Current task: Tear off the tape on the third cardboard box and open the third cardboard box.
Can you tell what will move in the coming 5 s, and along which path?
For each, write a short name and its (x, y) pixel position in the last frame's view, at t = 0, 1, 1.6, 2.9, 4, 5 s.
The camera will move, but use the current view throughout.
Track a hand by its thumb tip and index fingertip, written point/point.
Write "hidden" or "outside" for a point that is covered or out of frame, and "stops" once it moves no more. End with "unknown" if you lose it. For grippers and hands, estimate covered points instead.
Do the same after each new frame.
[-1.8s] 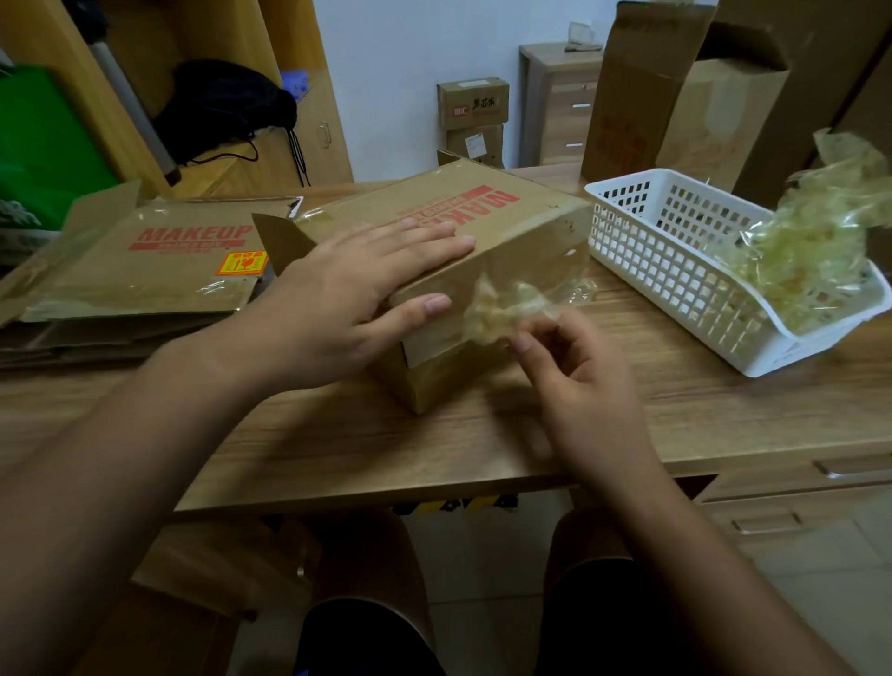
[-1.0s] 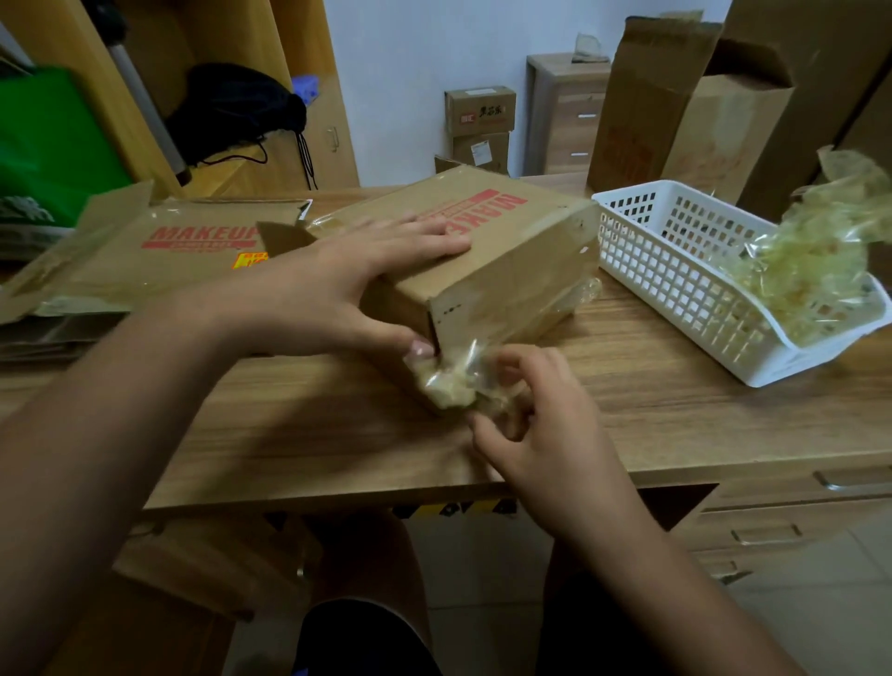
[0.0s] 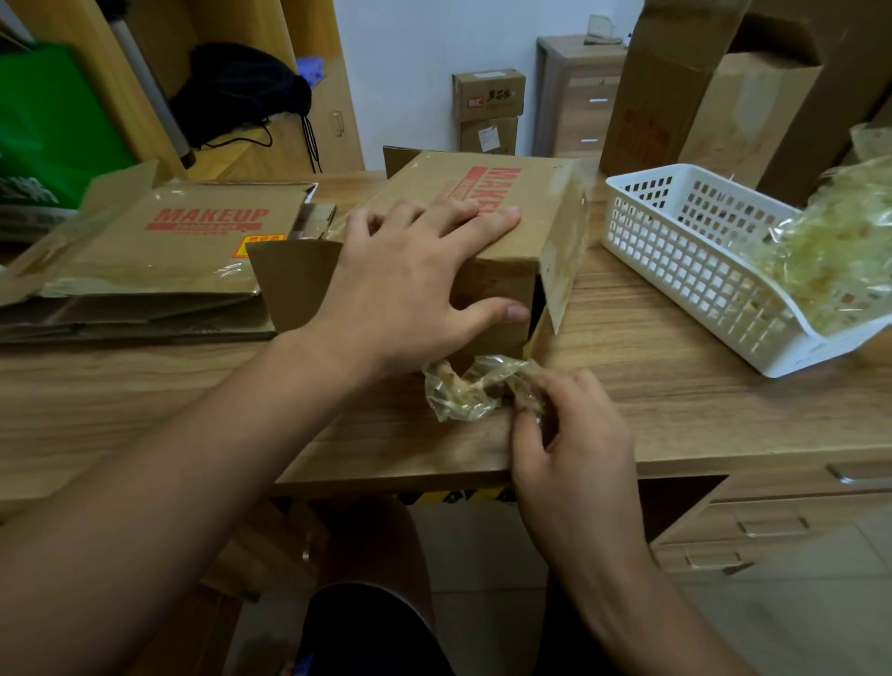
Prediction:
brown MAKEUP cardboard box: (467, 244) (461, 258) (462, 256) (463, 256) (437, 250) (437, 250)
crumpled wad of packing tape: (481, 387) (607, 393) (516, 420) (352, 614) (572, 324) (557, 346)
left hand: (526, 296)/(512, 198) (529, 288)/(515, 196) (538, 289)/(521, 198) (513, 281)/(495, 196) (505, 325)/(512, 314) (573, 392)/(557, 327)
right hand: (523, 403)/(515, 364) (586, 396)/(567, 392) (539, 420)/(512, 406) (311, 574)/(326, 542) (532, 369)/(514, 329) (545, 340)/(577, 295)

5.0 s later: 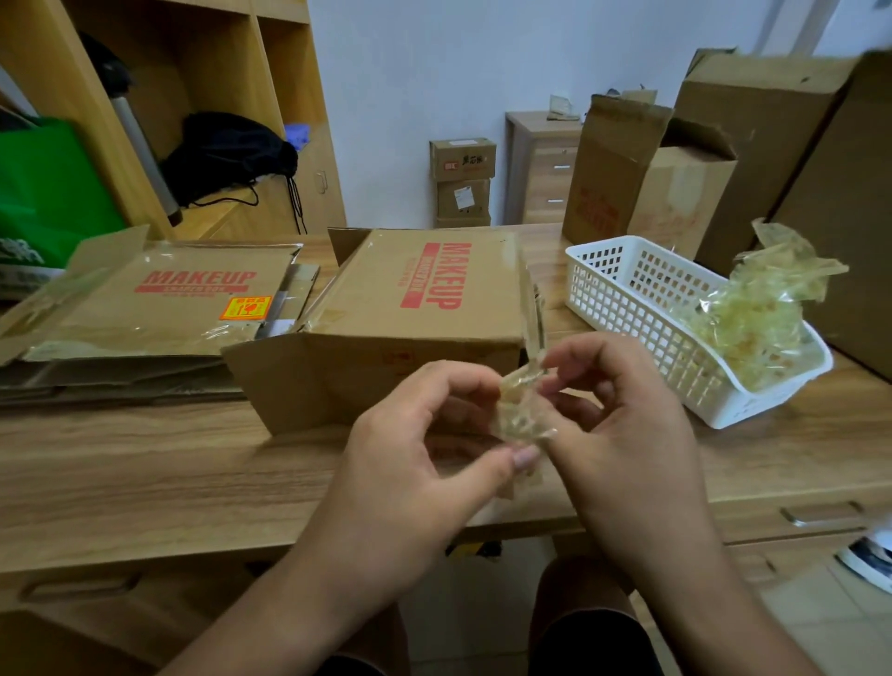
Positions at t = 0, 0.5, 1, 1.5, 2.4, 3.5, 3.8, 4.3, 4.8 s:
brown MAKEUP cardboard box: (411, 314) (411, 314) (411, 314) (411, 314) (424, 319) (445, 336) (456, 338) (463, 328) (450, 331)
crumpled wad of packing tape: (521, 411) (489, 391) (714, 301) (751, 307) (738, 330) hidden hidden hidden hidden
left hand: (536, 454)/(521, 395) (485, 396)/(483, 364) (541, 397)/(533, 293) (449, 290)/(455, 273) (478, 354)/(504, 298) (404, 326)/(417, 295) (383, 269)/(395, 299) (363, 247)/(359, 283) (362, 263)/(329, 261)
right hand: (512, 403)/(535, 368) (579, 383)/(588, 308) (753, 292)/(735, 272) (788, 299)/(742, 269) (715, 315)/(726, 306) (585, 417)/(560, 399) (578, 444)/(550, 420) (505, 341)/(578, 281) (568, 340)/(547, 333)

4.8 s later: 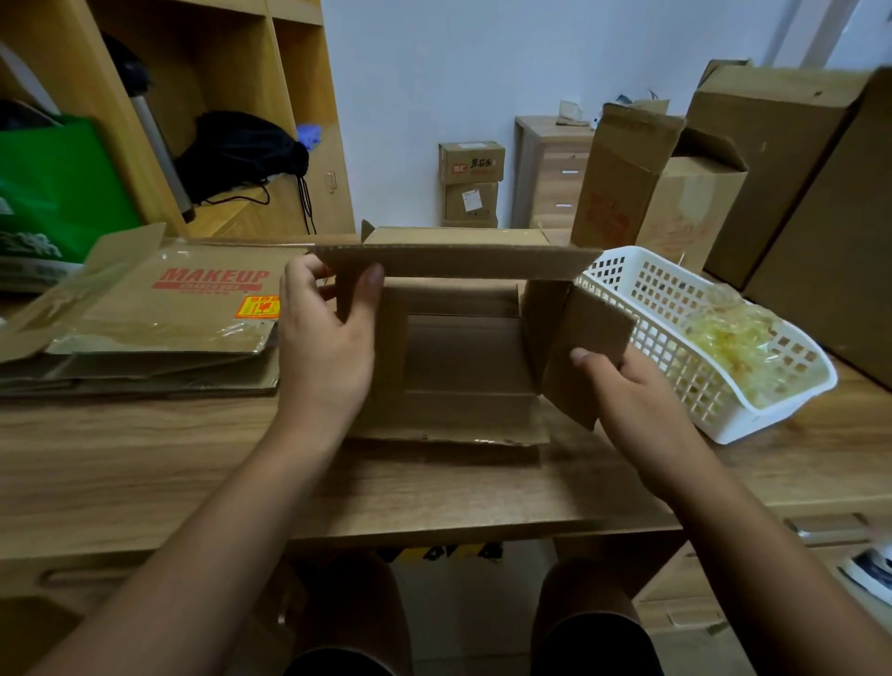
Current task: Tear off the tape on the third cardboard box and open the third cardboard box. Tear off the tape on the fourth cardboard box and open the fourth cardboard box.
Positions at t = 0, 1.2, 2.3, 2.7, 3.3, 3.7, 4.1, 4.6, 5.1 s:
brown MAKEUP cardboard box: (460, 334) (500, 326) (468, 361) (471, 365) (465, 377) (443, 344) (235, 233) (102, 268) (159, 317)
left hand: (379, 266)/(346, 264) (360, 394)/(410, 302) (424, 396)/(444, 378) (416, 394)/(421, 372) (399, 407)/(382, 358) (362, 369)/(345, 310) (110, 251)/(96, 180) outside (67, 336)/(97, 296)
right hand: (578, 347)/(558, 340) (621, 397)/(591, 348) (572, 365)/(559, 342) (563, 383)/(560, 373) (556, 395)/(557, 365) (547, 387)/(553, 346) (377, 273)/(375, 228) (227, 285)/(226, 252) (226, 325)/(238, 314)

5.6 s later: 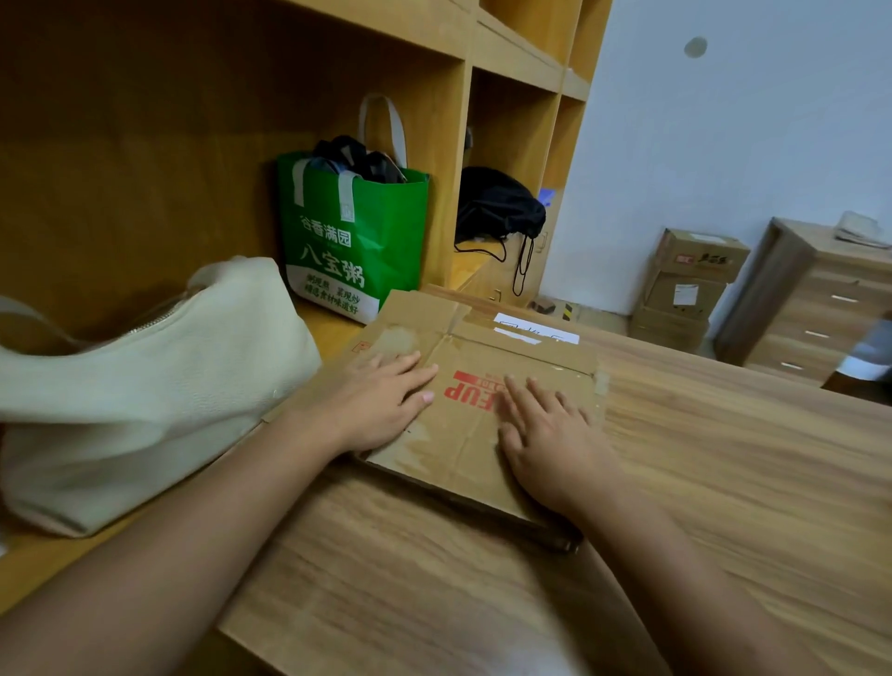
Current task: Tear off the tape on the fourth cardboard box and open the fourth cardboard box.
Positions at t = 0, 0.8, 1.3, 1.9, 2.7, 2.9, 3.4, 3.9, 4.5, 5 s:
brown MAKEUP cardboard box: (460, 397) (460, 399) (459, 398) (502, 366) (535, 378) stops
left hand: (432, 390)/(438, 361) (429, 391)/(432, 366) (429, 391)/(433, 376) (524, 403)/(539, 379) unknown
right hand: (505, 420)/(508, 376) (504, 421)/(502, 388) (501, 420)/(499, 397) (707, 438)/(691, 394) outside outside outside outside outside outside

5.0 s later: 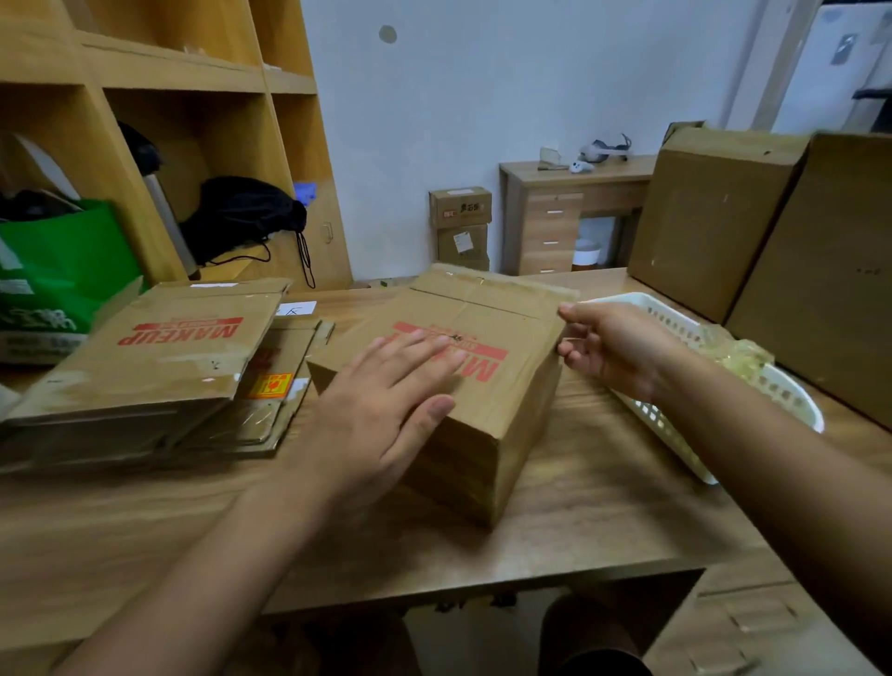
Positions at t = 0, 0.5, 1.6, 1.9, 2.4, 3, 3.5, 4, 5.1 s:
thin strip of clear tape: hidden hidden (528, 416) (528, 416) (528, 416) (529, 420) (525, 431) (525, 454) (540, 433)
left hand: (444, 389)/(460, 346) (452, 363)/(463, 355) (433, 352)/(459, 353) (433, 352)/(459, 352) (433, 353)/(460, 351) (433, 353)/(458, 352) (432, 353)/(457, 353) (435, 351)/(456, 350) (508, 381)/(475, 335)
right hand: (557, 311)/(550, 316) (585, 396)/(577, 375) (549, 422)/(542, 413) (552, 419)/(546, 406) (543, 416)/(551, 399) (535, 425)/(535, 415) (524, 428)/(545, 403) (527, 456)/(527, 451) (551, 440)/(542, 421)

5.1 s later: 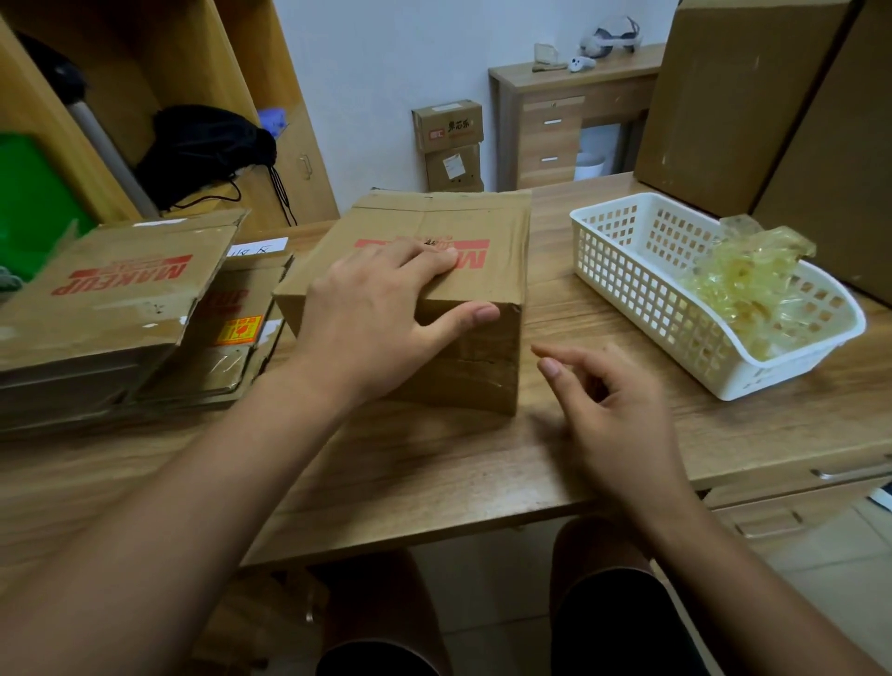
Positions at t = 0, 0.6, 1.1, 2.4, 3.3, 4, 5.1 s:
brown MAKEUP cardboard box: (418, 295) (427, 297) (440, 299) (433, 292) stops
thin strip of clear tape: (530, 355) (532, 391) (565, 357) (551, 339) (495, 334) (437, 374) (493, 328)
left hand: (490, 298)/(452, 250) (519, 297)/(459, 268) (483, 301)/(467, 254) (471, 290)/(455, 245) (446, 298)/(448, 240) (462, 276)/(440, 228) (423, 244)/(444, 237)
right hand: (545, 364)/(534, 342) (530, 413)/(527, 374) (574, 352)/(600, 370) (572, 375)/(551, 334) (521, 351)/(505, 329) (441, 442)/(425, 414) (511, 324)/(533, 313)

